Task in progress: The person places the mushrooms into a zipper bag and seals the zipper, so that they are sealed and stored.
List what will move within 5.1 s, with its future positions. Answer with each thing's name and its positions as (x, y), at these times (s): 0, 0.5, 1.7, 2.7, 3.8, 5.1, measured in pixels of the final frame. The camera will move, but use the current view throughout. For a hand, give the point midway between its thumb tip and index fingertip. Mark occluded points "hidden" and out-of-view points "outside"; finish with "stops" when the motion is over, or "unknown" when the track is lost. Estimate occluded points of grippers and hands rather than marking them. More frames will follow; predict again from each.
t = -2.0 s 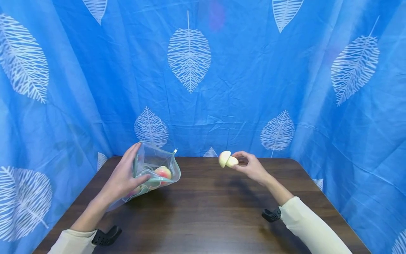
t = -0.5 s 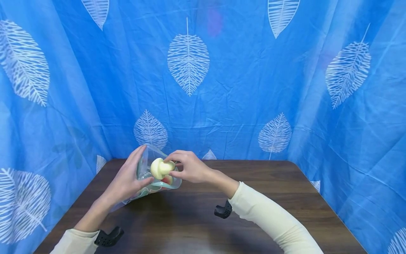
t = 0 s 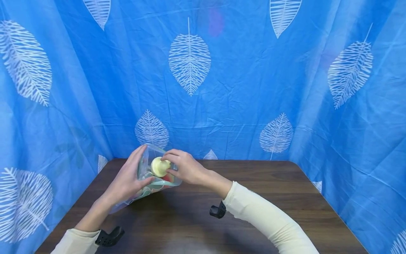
clear zipper bag with toy produce: (148, 178) (150, 178) (156, 178) (153, 192) (159, 201) (161, 205)
left hand: (151, 163) (152, 162) (160, 164) (180, 185) (199, 216) (190, 189)
right hand: (164, 168) (171, 168) (197, 166) (218, 171) (222, 179) (205, 188)

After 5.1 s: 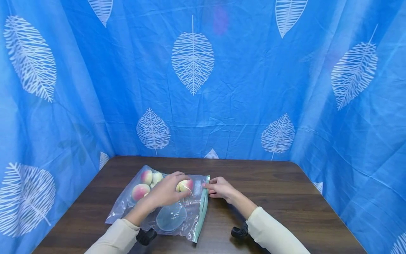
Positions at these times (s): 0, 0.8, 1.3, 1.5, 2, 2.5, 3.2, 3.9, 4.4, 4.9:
left hand: (191, 187) (203, 170) (198, 176) (198, 176) (199, 174) (199, 173) stops
right hand: (206, 187) (206, 188) (205, 184) (205, 183) (204, 172) (204, 173) (204, 177) (203, 181) (203, 183) (203, 186)

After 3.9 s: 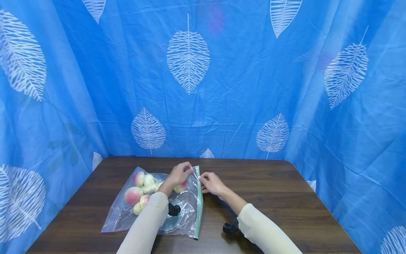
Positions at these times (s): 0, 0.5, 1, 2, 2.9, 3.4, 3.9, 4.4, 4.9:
right hand: (199, 181) (199, 183) (199, 186) (200, 194) (200, 201) (200, 204) (201, 208) (201, 213) (201, 217)

